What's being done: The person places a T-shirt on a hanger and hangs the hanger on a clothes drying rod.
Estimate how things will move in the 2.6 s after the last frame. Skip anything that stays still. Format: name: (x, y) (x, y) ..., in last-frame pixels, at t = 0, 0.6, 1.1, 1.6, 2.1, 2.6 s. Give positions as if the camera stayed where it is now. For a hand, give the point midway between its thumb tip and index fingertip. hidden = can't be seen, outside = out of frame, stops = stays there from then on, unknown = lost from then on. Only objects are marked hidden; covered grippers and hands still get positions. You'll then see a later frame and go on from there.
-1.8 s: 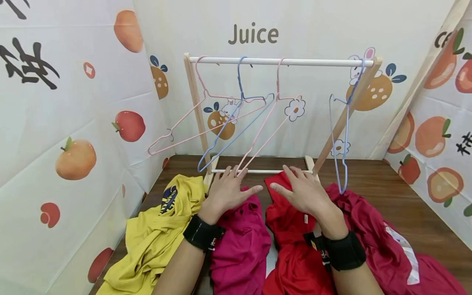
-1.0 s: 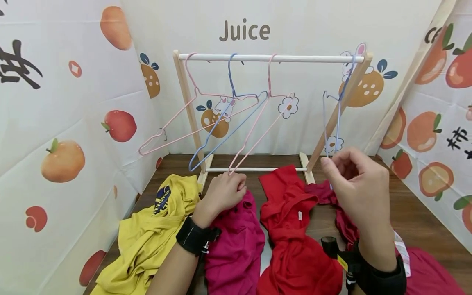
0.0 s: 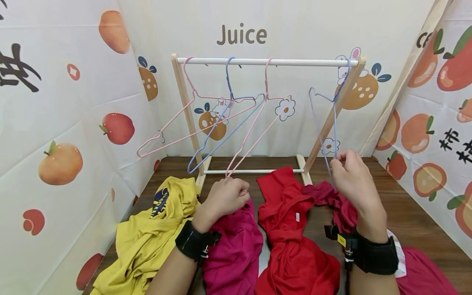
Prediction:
blue wire hanger: (333, 111) (331, 109) (342, 111) (362, 124) (360, 129) (360, 130)
left hand: (240, 196) (246, 202) (264, 208) (273, 208) (295, 198) (308, 198)
right hand: (337, 160) (342, 154) (367, 166) (398, 183) (401, 189) (403, 191)

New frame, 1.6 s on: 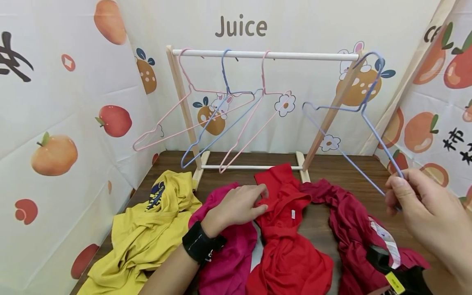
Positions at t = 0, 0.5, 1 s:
left hand: (267, 205) (291, 196) (305, 196)

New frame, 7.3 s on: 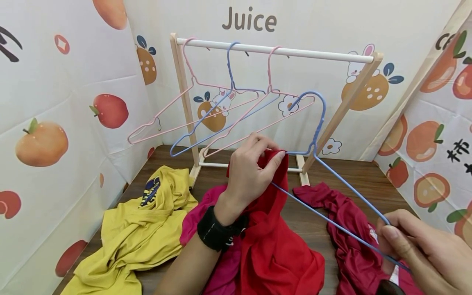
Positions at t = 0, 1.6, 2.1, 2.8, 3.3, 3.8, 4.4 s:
blue wire hanger: hidden (296, 161) (289, 152) (293, 151) (297, 154) (294, 152) (285, 145)
red T-shirt: (274, 231) (267, 229) (264, 225) (264, 225) (265, 226) (267, 227) (274, 219)
left hand: (281, 151) (277, 156) (272, 149) (275, 149) (280, 152) (276, 150) (269, 144)

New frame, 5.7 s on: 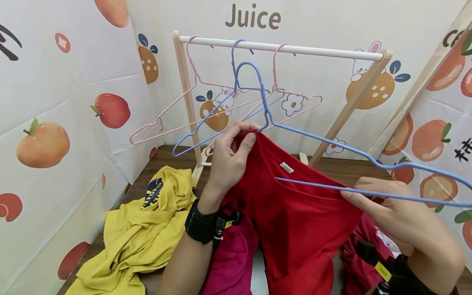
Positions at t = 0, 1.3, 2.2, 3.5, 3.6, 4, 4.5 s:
blue wire hanger: (271, 128) (264, 132) (256, 134) (273, 150) (275, 152) (278, 156) (292, 163)
red T-shirt: (299, 217) (312, 221) (316, 222) (315, 227) stops
left hand: (258, 132) (259, 134) (257, 135) (273, 150) (275, 152) (277, 155) (290, 161)

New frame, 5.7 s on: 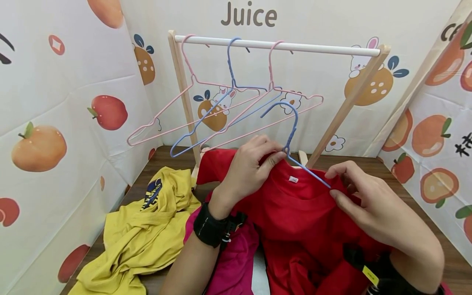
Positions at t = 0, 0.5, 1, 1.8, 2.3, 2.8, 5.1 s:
blue wire hanger: (288, 156) (296, 154) (307, 151) (303, 147) (300, 142) (294, 138) hidden
red T-shirt: (302, 224) (305, 223) (308, 224) (309, 223) (312, 222) (311, 220) hidden
left hand: (285, 155) (283, 155) (274, 150) (263, 152) (262, 148) (257, 145) (248, 134)
right hand: (331, 189) (347, 189) (361, 189) (357, 188) (364, 194) (370, 194) unknown

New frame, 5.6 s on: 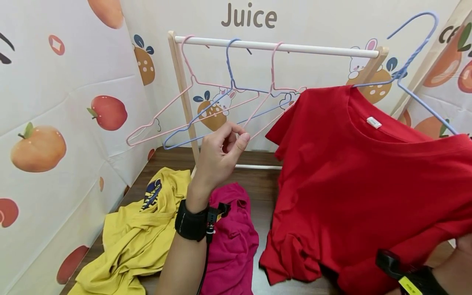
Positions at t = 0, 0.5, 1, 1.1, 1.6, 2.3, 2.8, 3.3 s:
blue wire hanger: (396, 80) (374, 76) (344, 92) (339, 95) (331, 97) (339, 99) stops
red T-shirt: (358, 190) (353, 180) (341, 186) (339, 187) (336, 188) (330, 179) stops
left hand: (247, 137) (241, 141) (241, 140) (241, 140) (243, 140) (252, 144) (256, 145) unknown
right hand: (447, 232) (456, 155) (424, 160) (423, 161) (412, 156) (312, 161) (282, 164) unknown

